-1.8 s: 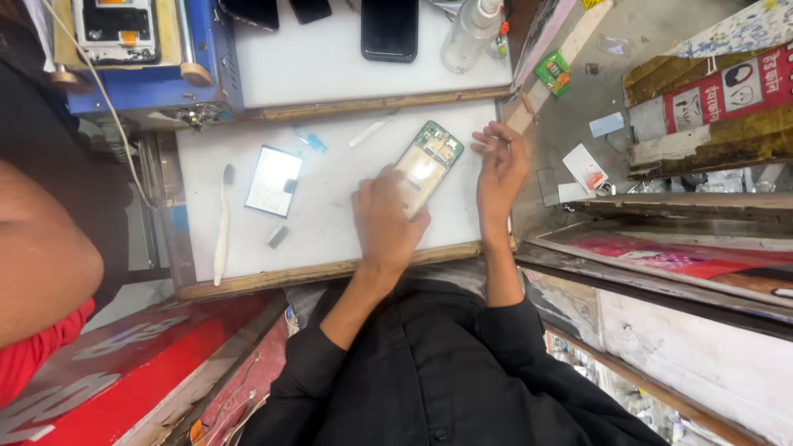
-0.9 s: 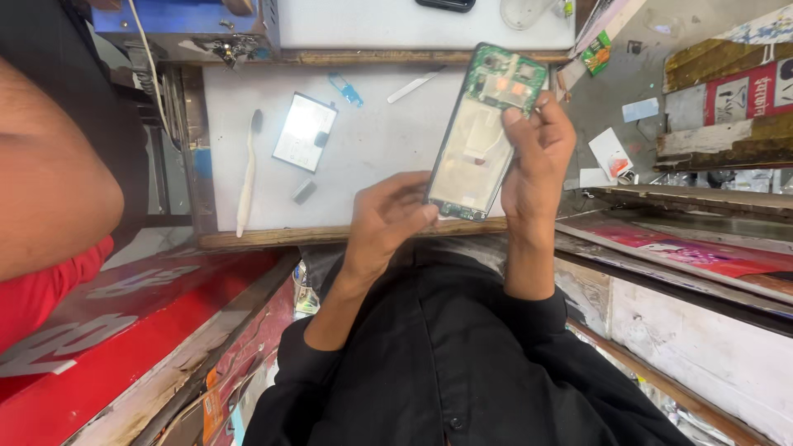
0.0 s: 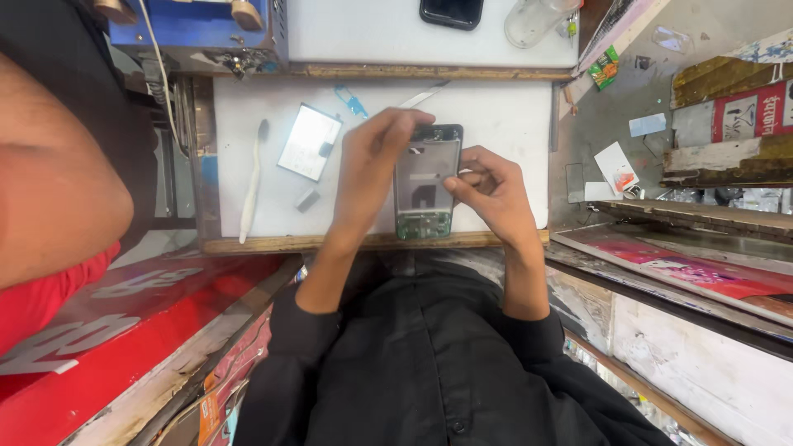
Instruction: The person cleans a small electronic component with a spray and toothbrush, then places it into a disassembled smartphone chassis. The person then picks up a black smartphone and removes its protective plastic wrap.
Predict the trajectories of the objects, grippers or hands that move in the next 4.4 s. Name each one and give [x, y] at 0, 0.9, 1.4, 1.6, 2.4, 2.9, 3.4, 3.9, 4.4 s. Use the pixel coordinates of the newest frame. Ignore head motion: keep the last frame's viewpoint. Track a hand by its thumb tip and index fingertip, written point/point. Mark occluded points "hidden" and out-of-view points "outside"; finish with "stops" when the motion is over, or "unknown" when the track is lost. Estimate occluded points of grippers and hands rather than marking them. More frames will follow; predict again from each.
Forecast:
disassembled smartphone chassis: [428, 182] [435, 219] [438, 207] [438, 206] [440, 182] [437, 174] [436, 179] stops
left hand: [413, 119]/[431, 118] [425, 179]/[428, 130] [427, 175]/[426, 133] [429, 174]/[425, 131] [339, 183]/[335, 162] [391, 179]/[400, 152] [405, 177]/[419, 154] [401, 168]/[413, 143] [402, 169]/[408, 151]
right hand: [447, 184]/[447, 168] [464, 219]/[461, 187] [465, 204]/[462, 183] [465, 201]/[462, 182] [478, 122]/[467, 126] [411, 205]/[428, 138] [415, 201]/[427, 150] stops

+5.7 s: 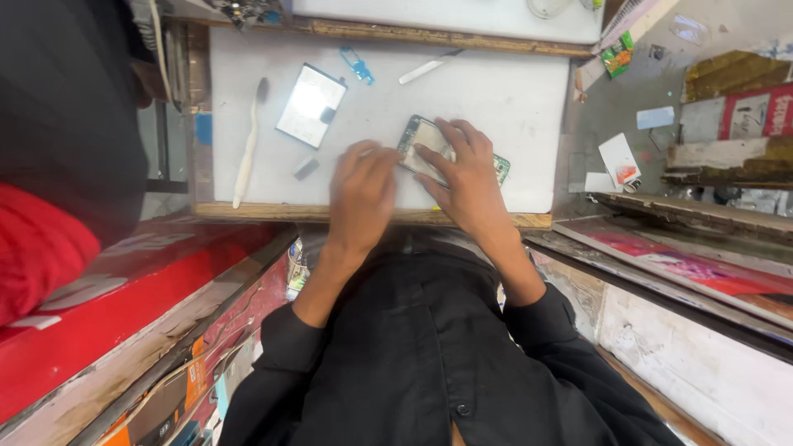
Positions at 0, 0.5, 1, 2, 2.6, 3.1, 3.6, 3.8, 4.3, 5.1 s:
disassembled smartphone chassis: [444, 150] [445, 153] [458, 158] [457, 160] [455, 169] [443, 165] stops
small green circuit board: hidden hidden hidden hidden [414, 136] [452, 127] [437, 145] [425, 155] [427, 159] [434, 190]
small gray metal piece: [306, 167] [325, 158] [416, 118] [416, 115] [413, 118] [370, 129] [363, 130] stops
left hand: [389, 174]/[397, 153] [322, 158]/[319, 151] [407, 115]/[414, 111] [406, 111]/[415, 107] [412, 109]/[416, 106] [371, 129]/[369, 126] [415, 165]/[414, 141] [418, 168]/[416, 147] [410, 172]/[409, 150] [413, 192]/[410, 184]
right hand: [422, 179]/[419, 150] [420, 173]/[418, 147] [427, 183]/[420, 156] [425, 185]/[418, 160] [408, 145]/[421, 144] [453, 127]/[453, 128] [451, 141]/[456, 133] [439, 151]/[447, 148] [454, 153]/[449, 151] [450, 185]/[454, 188]

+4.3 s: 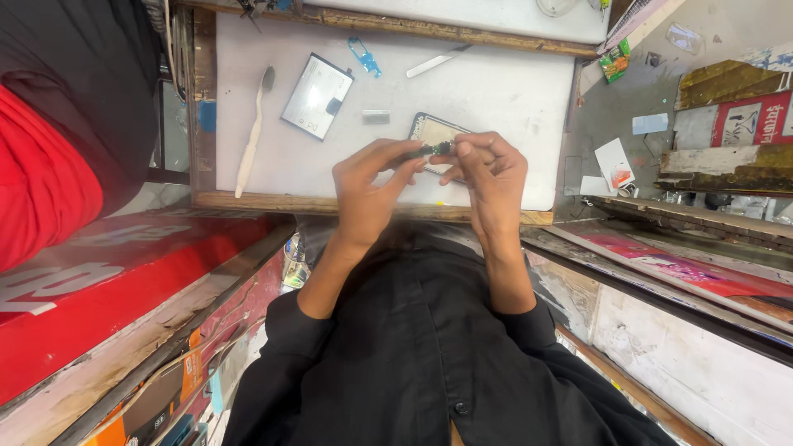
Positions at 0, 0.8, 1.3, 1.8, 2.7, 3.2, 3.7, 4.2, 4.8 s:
small green circuit board: [436, 150] [445, 178] [485, 146] [470, 110] [473, 117] [463, 119] [460, 114] [464, 118] [501, 175]
metal tweezers: [437, 61] [437, 61] [437, 61] [437, 61] [436, 67] [426, 90] [432, 103] [436, 114] [474, 244]
left hand: [420, 161]/[419, 139] [425, 179]/[423, 171] [379, 154]/[383, 136] [266, 144]/[247, 128] [426, 82]/[421, 77] [433, 93]/[431, 84] [446, 109]/[442, 107] [450, 116]/[448, 112] [491, 206]/[492, 191]
right hand: [462, 144]/[456, 143] [460, 174]/[464, 177] [490, 140]/[489, 130] [488, 112]/[486, 102] [480, 127]/[482, 116] [465, 123]/[468, 112] [463, 122]/[465, 113] [469, 123]/[470, 113] [510, 159]/[515, 171]

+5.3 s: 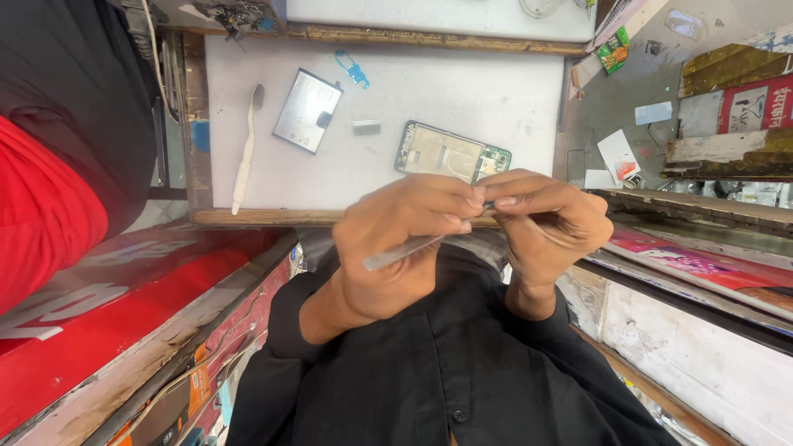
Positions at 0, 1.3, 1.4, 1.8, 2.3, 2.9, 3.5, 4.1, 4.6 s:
small green circuit board: [491, 204] [512, 215] [509, 211] [508, 207] [501, 194] [510, 209] [504, 197] [485, 193] [486, 201]
metal tweezers: [419, 244] [408, 311] [413, 315] [426, 294] [430, 258] [408, 215] [419, 263] [450, 267] [404, 227]
left hand: [467, 220]/[456, 214] [468, 264]/[456, 256] [467, 266]/[457, 260] [472, 237]/[467, 235] [461, 217]/[463, 214] [459, 209]/[447, 198] [454, 220]/[454, 219] [462, 228]/[462, 216] [455, 207]/[443, 204]
right hand: [503, 186]/[509, 199] [502, 198]/[514, 200] [501, 194]/[514, 198] [504, 188]/[506, 193] [498, 189]/[494, 183] [490, 198]/[496, 194] [493, 189]/[498, 187] [490, 188]/[485, 182] [467, 195]/[473, 189]

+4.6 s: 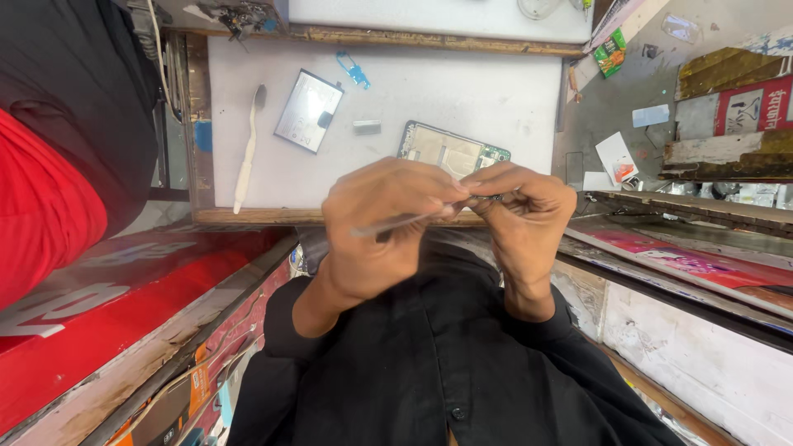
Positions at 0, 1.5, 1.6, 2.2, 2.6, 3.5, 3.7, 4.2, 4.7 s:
small green circuit board: [486, 198] [477, 164] [468, 159] [462, 157] [445, 148] [374, 161] [377, 164] [369, 153] [369, 153]
white toothbrush: [250, 149] [250, 149] [250, 149] [250, 149] [250, 149] [250, 149] [250, 149] [219, 129] [405, 131]
metal tweezers: [403, 221] [410, 72] stops
clear spray bottle: [539, 7] [539, 7] [539, 7] [539, 7] [539, 7] [539, 7] [539, 7] outside [584, 72]
left hand: [454, 203]/[441, 199] [417, 133]/[424, 112] [439, 168]/[443, 141] [433, 164]/[438, 151] [416, 160]/[418, 145] [356, 175]/[357, 165] [354, 177]/[354, 165] [236, 146]/[222, 142] [395, 147]/[407, 133]
right hand: [466, 192]/[472, 186] [482, 167]/[478, 153] [473, 166]/[468, 152] [473, 157]/[476, 151] [468, 152]/[468, 144] [488, 109]/[483, 102] [509, 97]/[507, 90] outside [527, 85]/[611, 19]

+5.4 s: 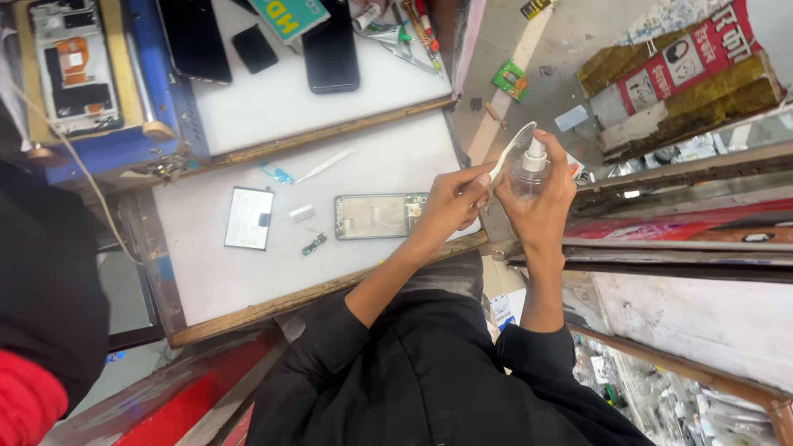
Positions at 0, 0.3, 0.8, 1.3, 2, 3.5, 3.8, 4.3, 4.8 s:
small green circuit board: [313, 244] [313, 244] [313, 244] [313, 244] [313, 244] [386, 203] [377, 199] [386, 204] [384, 195]
white toothbrush: [498, 166] [509, 161] [505, 162] [388, 195] [186, 415] [299, 253] [307, 250] [311, 247] [312, 242]
clear spray bottle: [529, 171] [546, 167] [537, 170] [447, 95] [374, 80] stops
left hand: [487, 179]/[502, 164] [496, 175]/[512, 161] [494, 175]/[508, 162] [387, 210]/[396, 189] [217, 419]/[199, 420] [336, 277]/[321, 246] [340, 280]/[327, 245] [340, 278]/[328, 240] [334, 283]/[326, 239]
right hand: [500, 174]/[538, 134] [512, 171]/[554, 132] [514, 170]/[551, 132] [432, 107]/[497, 55] [411, 114]/[432, 64] [378, 202]/[376, 198] [381, 203]/[374, 200] [372, 204]/[375, 202] [375, 192]/[375, 196]

